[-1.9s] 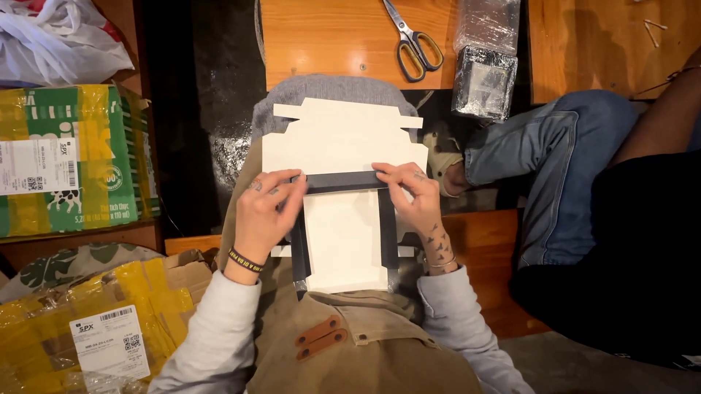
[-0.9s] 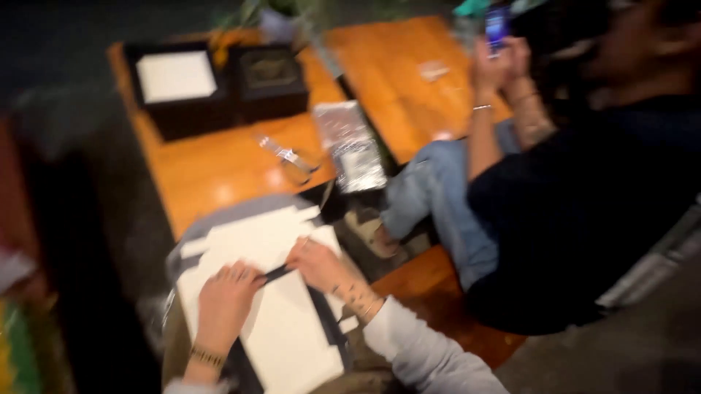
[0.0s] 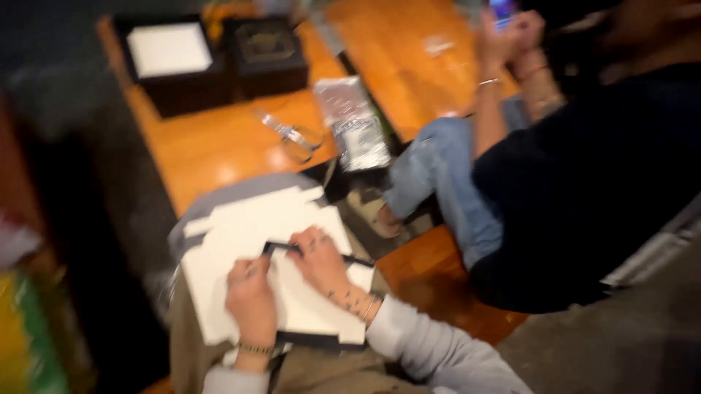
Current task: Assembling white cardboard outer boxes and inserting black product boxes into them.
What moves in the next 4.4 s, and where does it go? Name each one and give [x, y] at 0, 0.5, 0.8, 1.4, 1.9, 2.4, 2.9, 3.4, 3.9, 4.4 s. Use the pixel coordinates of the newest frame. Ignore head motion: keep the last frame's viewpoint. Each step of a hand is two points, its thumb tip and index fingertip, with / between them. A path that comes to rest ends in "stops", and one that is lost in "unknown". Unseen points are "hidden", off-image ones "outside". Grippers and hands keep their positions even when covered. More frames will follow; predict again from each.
black-and-white folding cardboard box tray: [310, 298] [305, 300] [300, 301] [312, 302] [308, 299] [301, 305] [299, 305] [275, 286] [271, 316] [272, 313]
left hand: [265, 272]/[270, 263] [273, 267]/[259, 262] [274, 261]/[260, 255] [261, 262]/[260, 261] [262, 265]/[261, 262] [262, 269]/[262, 257] [255, 282]/[261, 261] [228, 275]/[211, 261] [248, 263]/[251, 258] [247, 263]/[252, 257]
right hand: [288, 253]/[294, 241] [276, 255]/[287, 251] [277, 250]/[283, 249] [287, 241]/[286, 250] [277, 246]/[278, 236] [270, 249]/[275, 241] [262, 251]/[271, 249] [308, 223]/[301, 217] [279, 249]/[281, 244] [272, 255]/[266, 245]

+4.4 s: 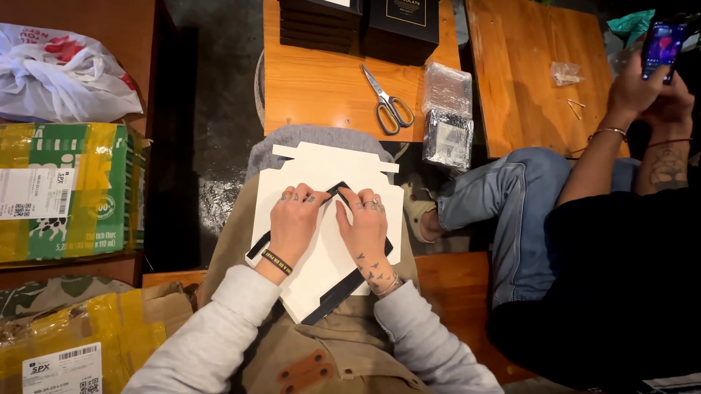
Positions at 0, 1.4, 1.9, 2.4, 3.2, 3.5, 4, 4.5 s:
black-and-white folding cardboard box tray: [321, 253] [322, 253] [324, 252] [323, 250] [323, 250] [333, 238] [349, 222] [353, 216]
left hand: [317, 200]/[324, 196] [326, 198]/[321, 197] [337, 192]/[336, 191] [337, 189]/[331, 191] [338, 189]/[335, 192] [337, 183]/[331, 190] [333, 195]/[337, 191] [339, 197]/[342, 188]
right hand: [342, 202]/[342, 192] [345, 193]/[346, 188] [348, 190]/[352, 189] [350, 190]/[352, 192] [356, 194]/[352, 185] [358, 203]/[354, 189] [356, 208]/[351, 183] [367, 203]/[358, 183]

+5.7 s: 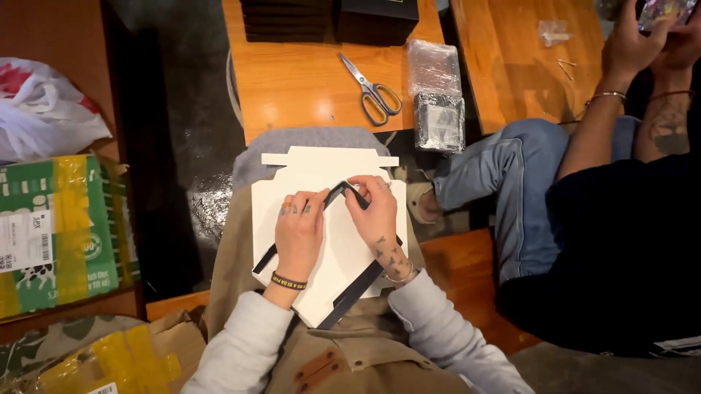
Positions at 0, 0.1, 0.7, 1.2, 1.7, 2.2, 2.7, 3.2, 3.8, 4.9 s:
black-and-white folding cardboard box tray: [330, 254] [331, 255] [345, 254] [335, 226] [324, 218] [336, 229] [334, 229] [333, 223] [333, 206] [335, 218]
left hand: [319, 205]/[326, 192] [320, 203]/[327, 194] [294, 231]/[321, 199] unknown
right hand: [349, 192]/[350, 184] [347, 190]/[352, 190] [380, 199]/[370, 191] [380, 232]/[396, 228] [369, 211]/[379, 213] [377, 209]/[387, 186] [380, 203]/[374, 179] [370, 193]/[363, 182] [361, 179]/[360, 173] [362, 185]/[360, 182]

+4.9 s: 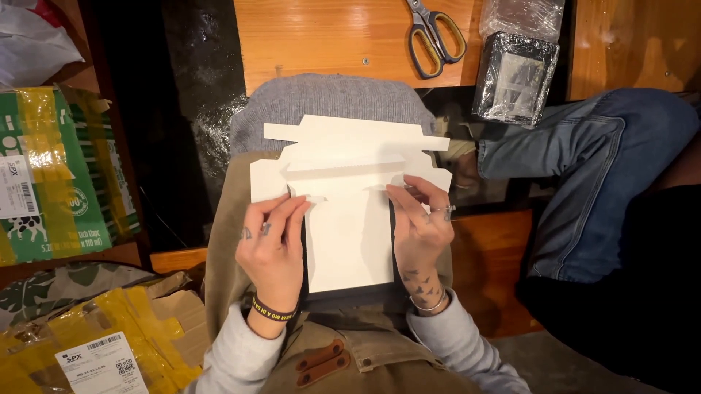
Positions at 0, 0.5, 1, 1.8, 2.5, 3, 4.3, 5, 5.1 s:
black-and-white folding cardboard box tray: [348, 239] [349, 255] [354, 259] [358, 262] [361, 271] [360, 274] [355, 277] [356, 283] [355, 286]
left hand: [304, 201]/[301, 200] [300, 219]/[299, 220] [309, 231]/[301, 226] [305, 238]/[284, 212] [305, 245]/[294, 248] [308, 250]/[297, 253] [308, 230]/[305, 230] [303, 235]/[305, 226] [301, 238]/[304, 226]
right hand: [391, 190]/[389, 188] [391, 206]/[390, 206] [403, 221]/[398, 218] [409, 228]/[420, 218] [418, 238]/[424, 235] [412, 239]/[414, 238] [402, 224]/[413, 227] [401, 224]/[406, 225] [402, 227]/[406, 225]

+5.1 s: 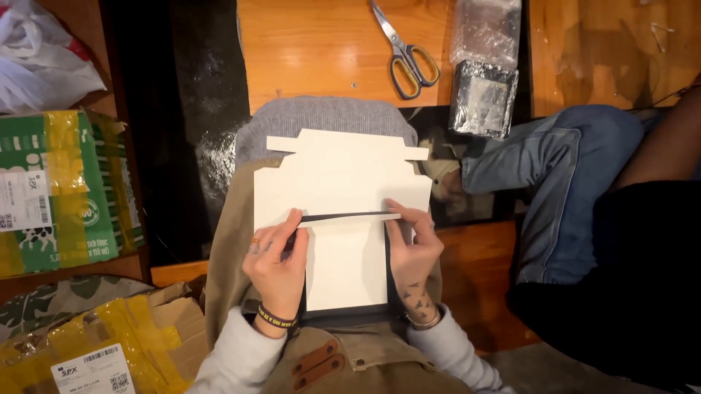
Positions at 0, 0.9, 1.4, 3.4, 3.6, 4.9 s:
black-and-white folding cardboard box tray: [346, 268] [354, 284] [351, 273] [352, 262] [349, 257] [359, 286]
left hand: [298, 227]/[300, 214] [300, 229]/[305, 226] [314, 235]/[306, 226] [290, 220]/[295, 209] [288, 209]/[290, 200] [306, 227]/[310, 228]
right hand: [387, 214]/[390, 211] [398, 227]/[391, 220] [369, 246]/[389, 243] [403, 230]/[397, 221] [401, 228]/[394, 218] [406, 231]/[395, 227]

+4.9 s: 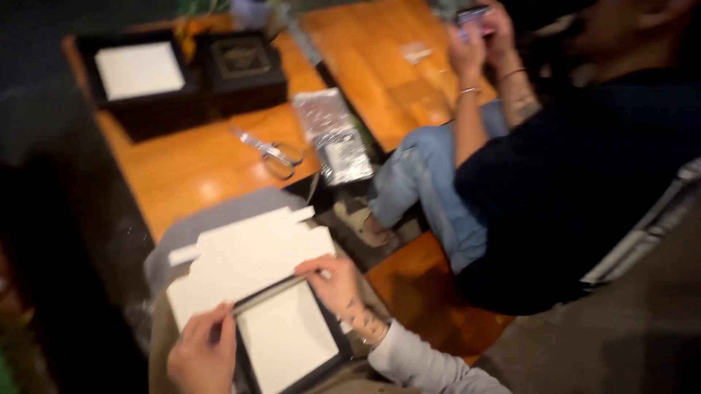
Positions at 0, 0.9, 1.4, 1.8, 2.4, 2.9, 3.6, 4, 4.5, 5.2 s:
black-and-white folding cardboard box tray: [289, 337] [290, 325] [287, 326] [287, 301] [278, 310] [277, 301] [280, 299] [279, 299] [279, 298] [285, 302]
left hand: [223, 310]/[226, 308] [246, 310]/[232, 313] [247, 297]/[240, 295] [240, 282]/[224, 286] [250, 275]/[234, 281] [242, 272]/[241, 272] [253, 260]/[242, 263] [245, 261]/[238, 268] [252, 263]/[244, 263] [256, 278]/[252, 252]
right hand: [309, 273]/[296, 273] [299, 288]/[308, 284] [291, 274]/[291, 272] [275, 242]/[274, 241] [248, 264]/[246, 261] [266, 261]/[282, 252] [264, 251]/[271, 250] [254, 250]/[261, 241] [253, 245]/[260, 239] [264, 246]/[270, 246]

